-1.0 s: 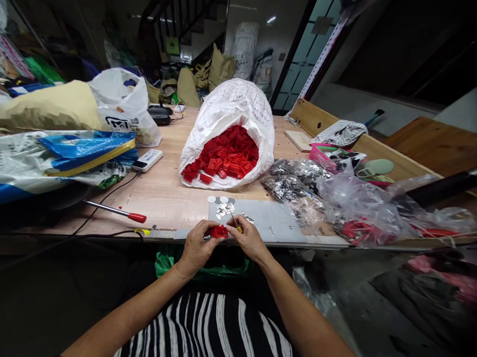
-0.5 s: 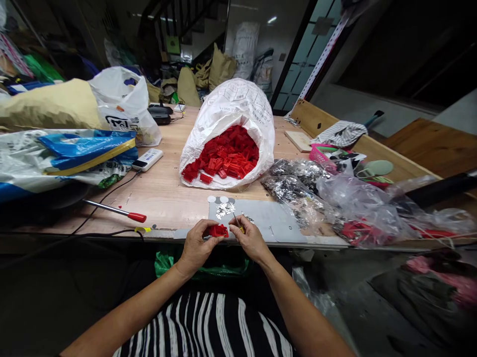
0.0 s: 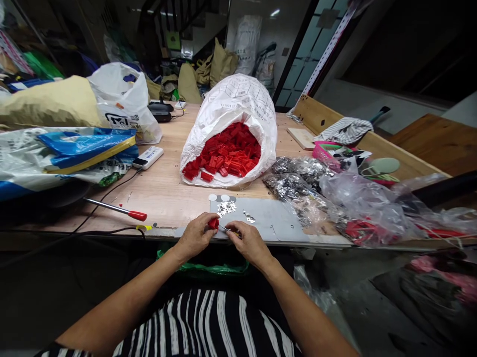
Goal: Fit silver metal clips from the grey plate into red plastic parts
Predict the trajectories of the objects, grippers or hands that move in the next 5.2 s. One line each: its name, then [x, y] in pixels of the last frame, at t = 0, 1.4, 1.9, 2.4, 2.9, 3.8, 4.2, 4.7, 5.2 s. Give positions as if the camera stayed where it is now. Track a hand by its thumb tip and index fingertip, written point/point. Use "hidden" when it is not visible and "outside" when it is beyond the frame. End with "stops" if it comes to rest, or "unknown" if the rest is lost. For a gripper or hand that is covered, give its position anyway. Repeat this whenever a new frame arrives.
red plastic part: [213, 224] [209, 226] [217, 230] [218, 233] [222, 237] hidden hidden hidden hidden
red plastic part: [206, 177] [206, 177] [206, 177] [206, 177] [206, 177] [206, 177] [206, 177] [211, 177] [221, 202]
small yellow-handled screwdriver: [230, 231] [231, 229] [229, 233] [230, 234] [240, 226] [252, 215] [258, 216] [264, 216] [264, 216]
left hand: [214, 229]/[220, 218] [216, 230]/[215, 221] [212, 225]/[216, 224] [214, 226]/[220, 226] [218, 229]/[223, 229] [210, 264]/[214, 258] [226, 204]/[225, 198] [215, 180]/[214, 174] [229, 211]/[221, 189]
right hand: [229, 232]/[224, 228] [236, 232]/[230, 226] [228, 237]/[220, 221] [230, 239]/[222, 226] [232, 232]/[222, 229] [251, 219]/[250, 218] [254, 216]/[254, 216] stops

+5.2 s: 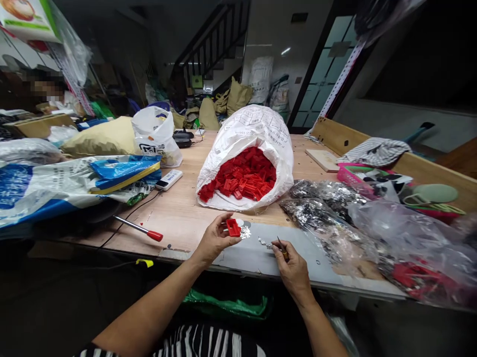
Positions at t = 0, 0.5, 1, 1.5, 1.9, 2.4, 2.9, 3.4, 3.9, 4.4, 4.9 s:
red plastic part: [233, 228] [224, 242] [223, 247] [220, 248] [222, 254] [224, 258] [227, 258] [230, 275] [218, 261] [216, 255] [215, 252]
small yellow-handled screwdriver: [282, 247] [282, 249] [282, 248] [282, 250] [255, 261] [245, 261] [252, 256] [249, 269] [254, 235] [251, 232] [250, 240]
silver metal clip: hidden hidden hidden [268, 245] [239, 255] [233, 257] [233, 256] hidden hidden hidden hidden
left hand: [241, 239]/[234, 214] [233, 256]/[228, 229] [230, 261]/[226, 233] [225, 252]/[222, 233] [229, 262]/[225, 244] [231, 265]/[228, 249] [233, 266]/[230, 249] [237, 282]/[237, 266] [226, 268]/[221, 255] [221, 261]/[217, 247] [224, 257]/[218, 244]
right hand: [274, 246]/[273, 244] [272, 246]/[272, 246] [272, 247]/[272, 246] [272, 248]/[272, 247] [244, 259]/[245, 259] [236, 258]/[233, 259] [240, 255]/[241, 257] [236, 271]/[244, 272] [254, 240]/[251, 238] [249, 236]/[250, 235] [247, 243]/[242, 242]

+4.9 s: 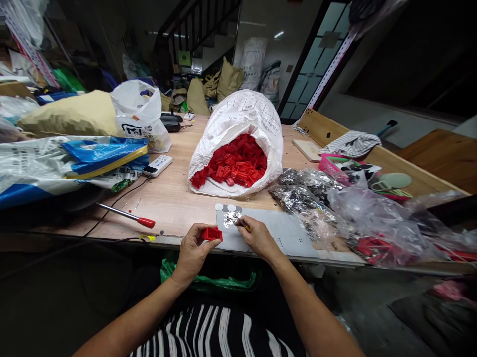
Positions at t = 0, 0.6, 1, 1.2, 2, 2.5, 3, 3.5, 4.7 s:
red plastic part: [212, 235] [216, 235] [218, 236] [217, 230] hidden hidden hidden [212, 205] [224, 235]
small yellow-handled screwdriver: [243, 223] [235, 241] [238, 238] [238, 229] hidden hidden hidden [239, 203] [232, 243]
silver metal clip: [237, 223] [226, 239] [231, 238] [228, 229] hidden hidden hidden hidden hidden
left hand: [220, 239]/[213, 228] [219, 235]/[218, 220] [220, 235]/[221, 223] [220, 228]/[220, 216] [224, 214]/[226, 210] [227, 205]/[229, 201] unknown
right hand: [240, 226]/[236, 225] [227, 242]/[223, 243] [230, 243]/[227, 238] [230, 232]/[228, 232] [214, 214]/[214, 214] [211, 212]/[209, 203] [213, 198]/[213, 199] [239, 207]/[232, 204] [238, 243]/[233, 243]

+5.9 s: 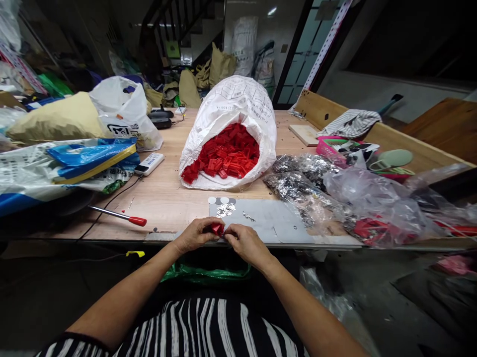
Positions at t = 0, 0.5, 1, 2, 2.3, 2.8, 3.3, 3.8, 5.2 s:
small yellow-handled screwdriver: hidden hidden [230, 235] [230, 236] [231, 237] [232, 236] [224, 234] [228, 235] [254, 212]
left hand: [219, 237]/[224, 225] [218, 236]/[224, 225] [219, 237]/[223, 225] [218, 236]/[222, 224] [218, 235]/[220, 222] [212, 228]/[212, 225] [208, 227]/[212, 226] [210, 230]/[211, 229] [211, 270]/[218, 264]
right hand: [228, 235]/[224, 236] [227, 236]/[225, 237] [233, 237]/[227, 236] [234, 239]/[229, 237] [234, 241]/[229, 239] [228, 239]/[222, 221] [223, 237]/[216, 226] [216, 241]/[217, 229] [252, 213]/[250, 213]

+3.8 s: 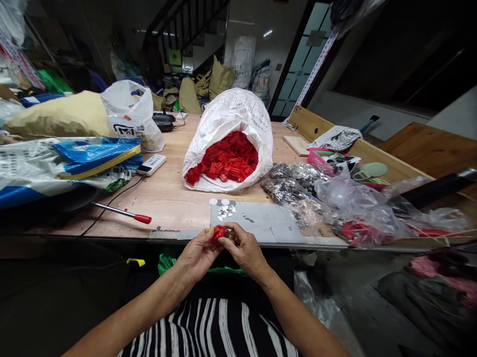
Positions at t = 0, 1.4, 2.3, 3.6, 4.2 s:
red plastic part: hidden hidden [220, 167] [215, 211] [206, 233]
small yellow-handled screwdriver: [231, 234] [253, 214] [259, 214] stops
left hand: [214, 229]/[215, 228] [213, 268]/[219, 263] [221, 173]/[219, 164] [214, 211]/[215, 202] [206, 233]/[204, 223]
right hand: [220, 239]/[221, 228] [251, 215]/[249, 215] [255, 212]/[253, 213] stops

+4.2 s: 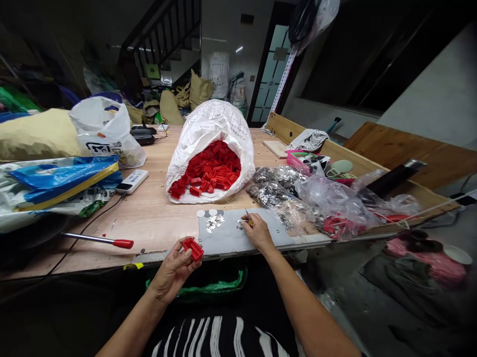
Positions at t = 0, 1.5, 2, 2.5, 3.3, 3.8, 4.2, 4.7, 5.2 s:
red plastic part: [193, 249] [213, 268] [211, 257] [202, 243] [197, 240] [202, 247] [205, 251] stops
small yellow-handled screwdriver: [249, 218] [228, 242] [231, 240] [235, 238] [220, 237] [221, 235] [220, 240] [227, 233] [222, 238]
silver metal clip: [241, 224] [214, 251] [216, 247] [219, 243] [207, 237] [209, 235] [208, 238] hidden hidden
left hand: [193, 250]/[191, 238] [211, 251]/[213, 256] [211, 255]/[214, 246] [209, 247]/[201, 232] [202, 244]/[197, 226] [198, 239]/[209, 236] [201, 241]/[210, 245] [202, 241]/[212, 235] [203, 239]/[212, 233]
right hand: [245, 222]/[242, 220] [216, 250]/[216, 252] unknown

